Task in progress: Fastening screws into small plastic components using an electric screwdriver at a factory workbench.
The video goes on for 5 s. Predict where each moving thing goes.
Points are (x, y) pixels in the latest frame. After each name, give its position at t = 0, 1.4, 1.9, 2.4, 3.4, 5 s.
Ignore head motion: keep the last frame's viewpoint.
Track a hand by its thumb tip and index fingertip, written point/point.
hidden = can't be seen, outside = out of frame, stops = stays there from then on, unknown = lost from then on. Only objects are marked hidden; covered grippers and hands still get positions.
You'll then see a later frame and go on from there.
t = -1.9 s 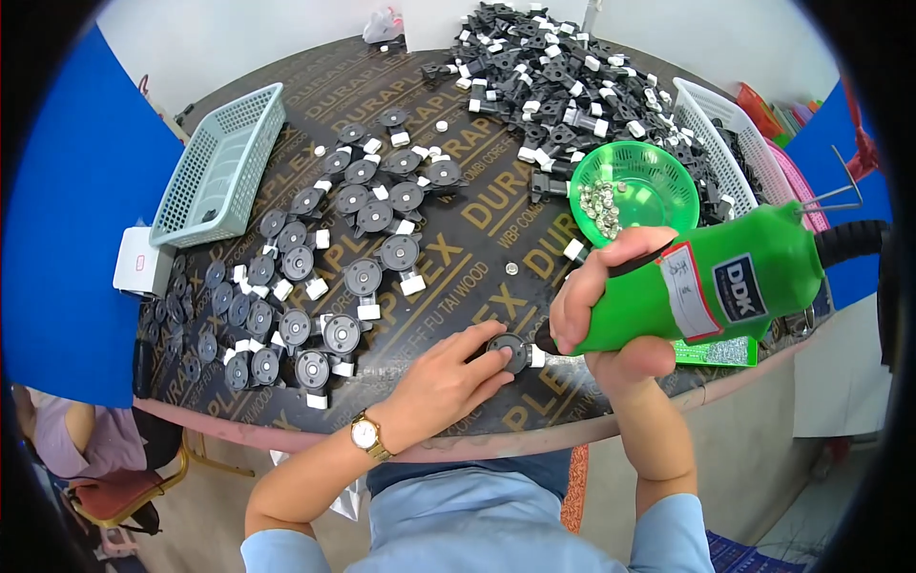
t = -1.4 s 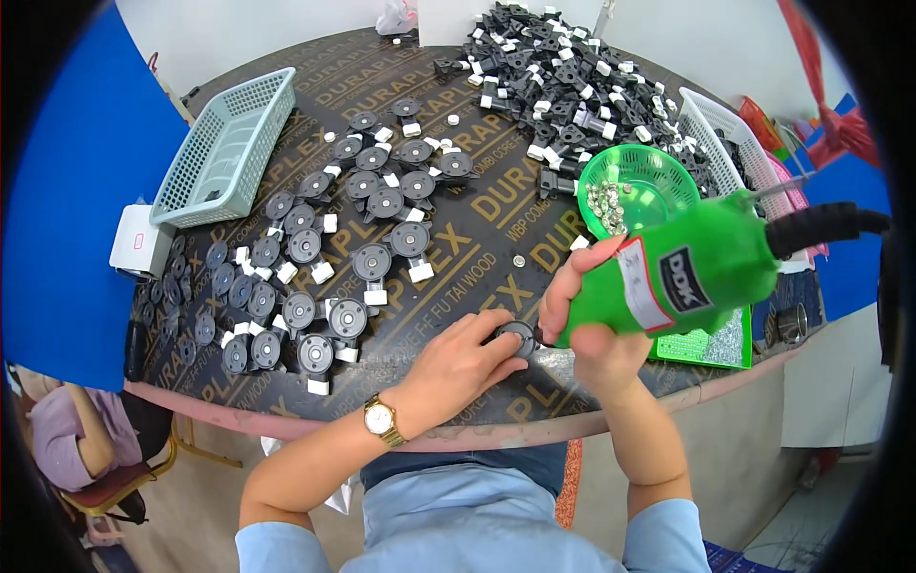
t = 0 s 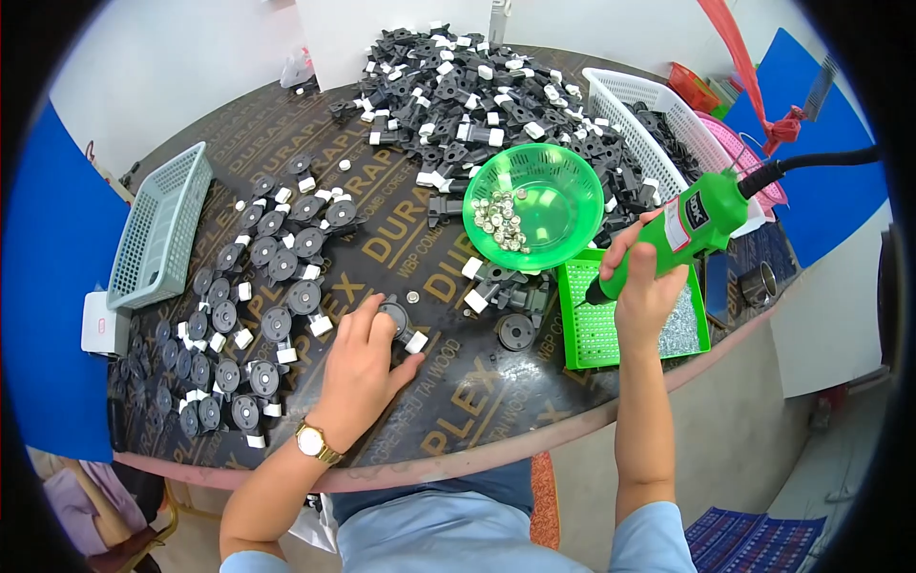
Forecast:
green electric screwdriver: (678, 229) (438, 190) (714, 228) (690, 231) (487, 215) (518, 212)
black round plastic component with white tab: (392, 319) (421, 331) (413, 333) (414, 333) (433, 334) (418, 331)
left hand: (411, 361)/(394, 329) (419, 377)/(419, 341) (414, 381)/(410, 342) (417, 381)/(410, 343) (429, 381)/(433, 343) (403, 347)/(404, 338)
right hand: (650, 246)/(641, 212) (353, 258)/(390, 209) (699, 247)/(665, 196) (671, 244)/(652, 211) (403, 300)/(429, 196) (582, 271)/(457, 173)

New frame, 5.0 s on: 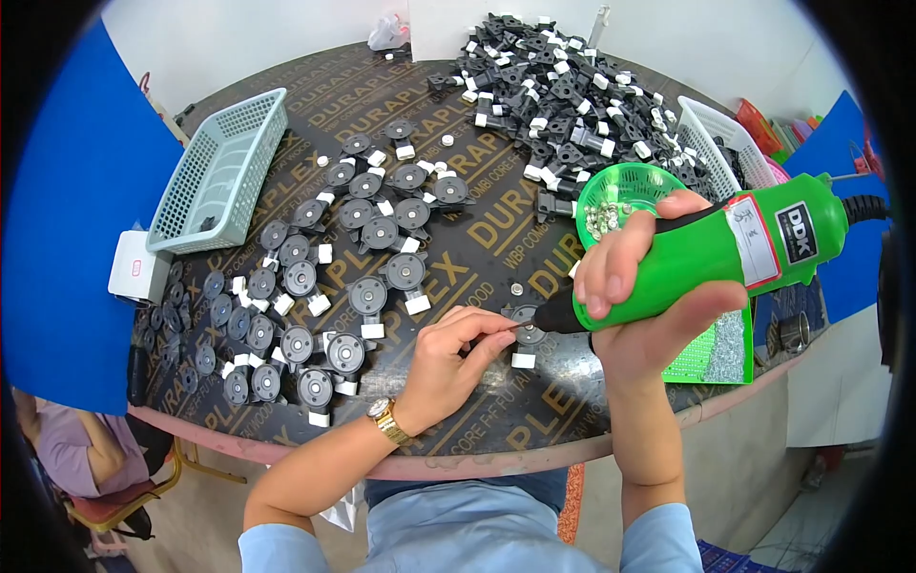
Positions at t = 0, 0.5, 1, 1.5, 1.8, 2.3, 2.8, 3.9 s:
green electric screwdriver: (716, 251) (712, 257) (657, 236) (606, 209) (612, 209) (773, 280) (763, 273) (812, 329)
black round plastic component with white tab: (527, 325) (527, 325) (529, 327) (527, 323) (450, 405) (346, 500) (314, 475) hidden
left hand: (507, 338)/(508, 329) (511, 346)/(508, 327) (523, 355)/(517, 313) (523, 343)/(514, 310) (529, 346)/(526, 307) (363, 516)/(364, 505) (322, 480)/(303, 463) (425, 322)/(416, 275)
right hand: (758, 309)/(655, 195) (737, 317)/(639, 200) (600, 293)/(586, 203) (508, 252)/(545, 205) (530, 262)/(559, 197) (759, 298)/(743, 247) (746, 293)/(731, 244) (820, 353)/(794, 274)

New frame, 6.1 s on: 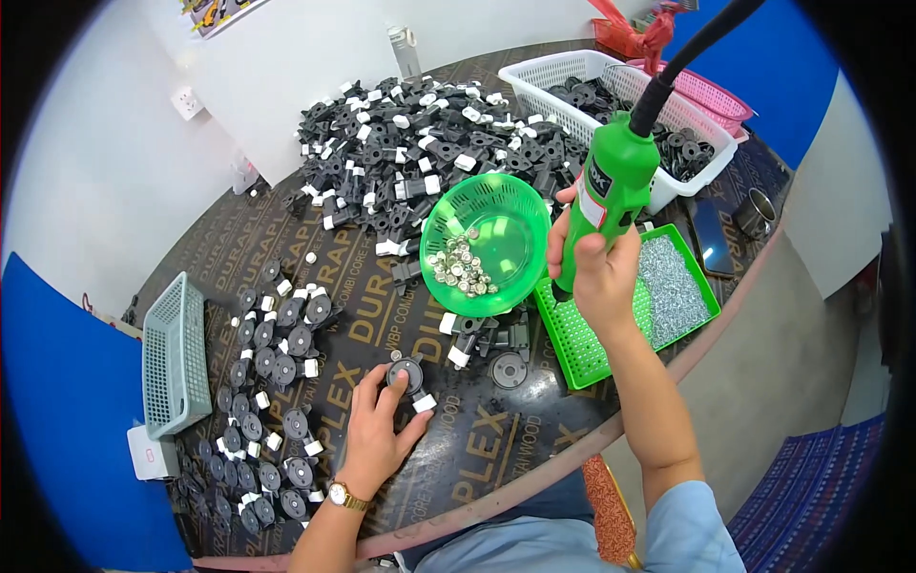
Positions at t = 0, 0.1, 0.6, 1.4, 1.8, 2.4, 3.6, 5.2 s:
green electric screwdriver: (607, 193) (602, 196) (597, 196) (404, 314) (373, 298) (485, 222) (584, 177) (370, 341)
black round plastic component with white tab: (405, 377) (405, 377) (403, 377) (431, 410) (425, 411) (426, 402) (405, 406) (385, 410)
right hand: (601, 240)/(563, 194) (596, 241)/(561, 195) (587, 241)/(561, 197) (370, 423)/(366, 308) (323, 402)/(356, 323) (411, 326)/(437, 259) (538, 213)/(551, 189) (347, 421)/(348, 314)

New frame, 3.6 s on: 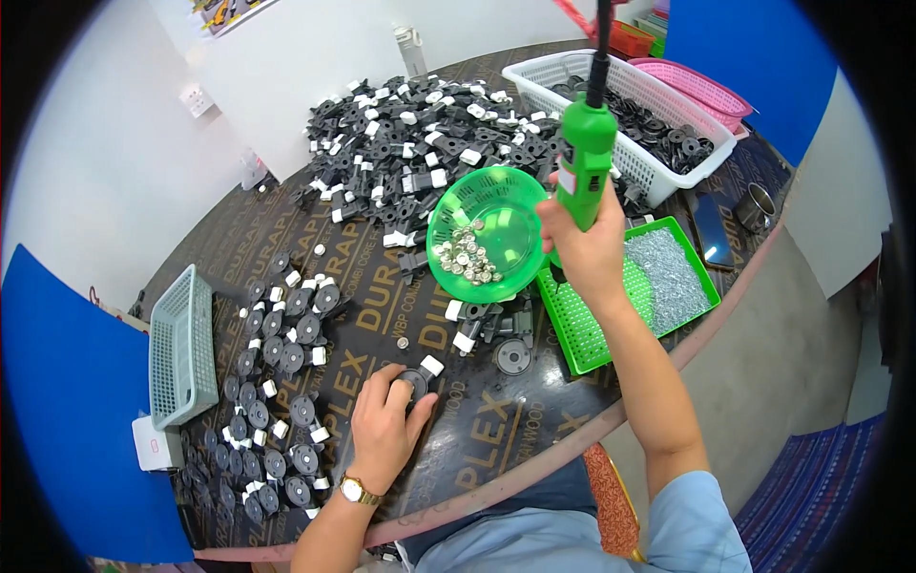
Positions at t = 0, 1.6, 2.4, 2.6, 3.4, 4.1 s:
green electric screwdriver: (582, 165) (379, 309) (382, 305) (386, 303) (380, 262) (643, 184)
black round plastic component with white tab: (411, 385) (418, 377) (418, 387) (424, 381) (424, 380) (368, 564)
left hand: (427, 398)/(408, 392) (439, 388)/(404, 350) (439, 393)/(410, 369) (445, 396)/(412, 365) (446, 388)/(409, 377) (377, 570)/(376, 569)
right hand: (539, 198)/(552, 177) (355, 385)/(357, 290) (366, 387)/(362, 281) (364, 377)/(367, 281) (333, 320)/(356, 282) (632, 201)/(599, 173)

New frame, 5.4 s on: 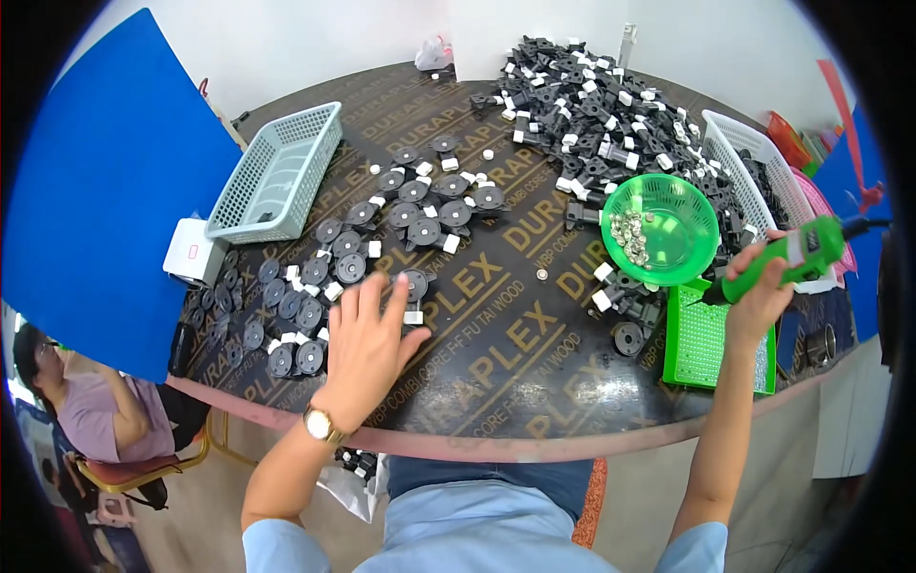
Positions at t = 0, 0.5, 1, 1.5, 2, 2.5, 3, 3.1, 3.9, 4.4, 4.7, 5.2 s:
green electric screwdriver: (784, 261) (721, 262) (675, 254) (625, 235) (808, 265) (772, 240) (788, 244) (804, 254) (651, 229) (604, 219) (619, 228) (771, 232)
black round plastic component with white tab: (411, 285) (554, 334) (554, 336) (548, 337) (551, 341) (548, 342) (548, 338) (551, 338) (559, 338) (553, 339) (550, 336) (532, 326)
left hand: (417, 337)/(407, 296) (540, 382)/(553, 333) (544, 379)/(554, 335) (549, 383)/(558, 341) (539, 387)/(552, 347) (535, 390)/(549, 347) (536, 387)/(549, 342) (537, 385)/(551, 340) (549, 382)/(556, 337) (547, 381)/(556, 343) (548, 382)/(556, 344) (527, 354)/(531, 328)
right hand: (777, 255)/(763, 231) (739, 311)/(674, 218) (642, 311)/(617, 227) (541, 268)/(591, 236) (800, 269)/(779, 233) (762, 250)/(744, 223) (779, 253)/(759, 223) (802, 267)/(771, 226) (620, 288)/(588, 217) (523, 268)/(570, 232) (553, 267)/(597, 229) (759, 236)/(748, 217)

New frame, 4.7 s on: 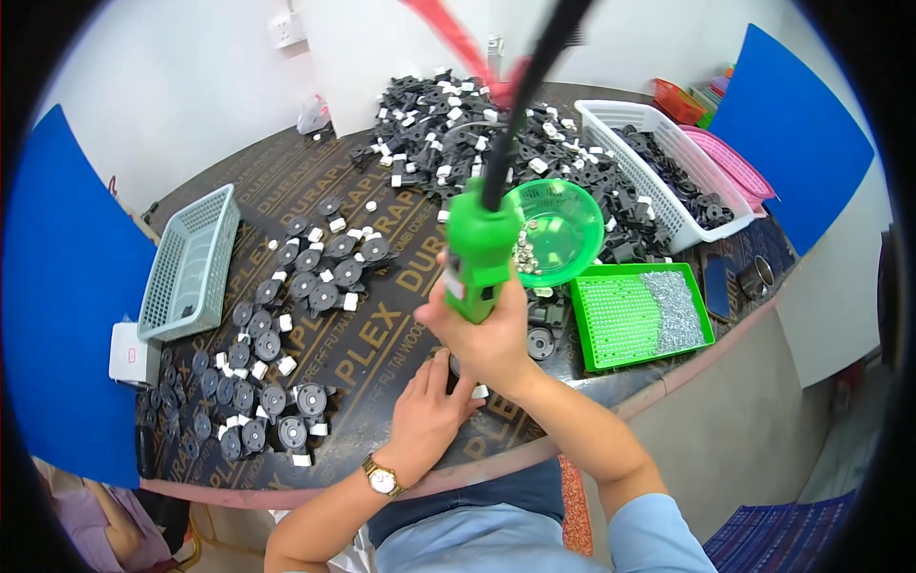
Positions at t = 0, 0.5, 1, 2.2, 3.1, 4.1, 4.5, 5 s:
green electric screwdriver: (477, 255) (654, 200) (640, 201) (501, 252) (451, 264) (654, 206) (640, 205) (728, 255)
black round plastic component with white tab: (461, 364) (440, 361) (439, 360) (453, 369) (444, 371) (332, 540) hidden hidden
black round plastic component with white tab: (311, 400) (311, 400) (311, 400) (311, 400) (311, 400) (311, 400) (311, 400) (336, 390)
left hand: (475, 405)/(470, 370) (447, 386)/(442, 361) (444, 383)/(438, 365) (467, 386)/(451, 350) (462, 386)/(445, 360) (342, 546)/(327, 537) (337, 538)/(336, 530) (360, 430)/(342, 392)
right hand: (418, 310)/(459, 260) (638, 209)/(627, 194) (621, 209)/(614, 196) (466, 322)/(448, 255) (387, 324)/(441, 281) (637, 216)/(623, 196) (622, 215)/(614, 195) (750, 271)/(703, 212)

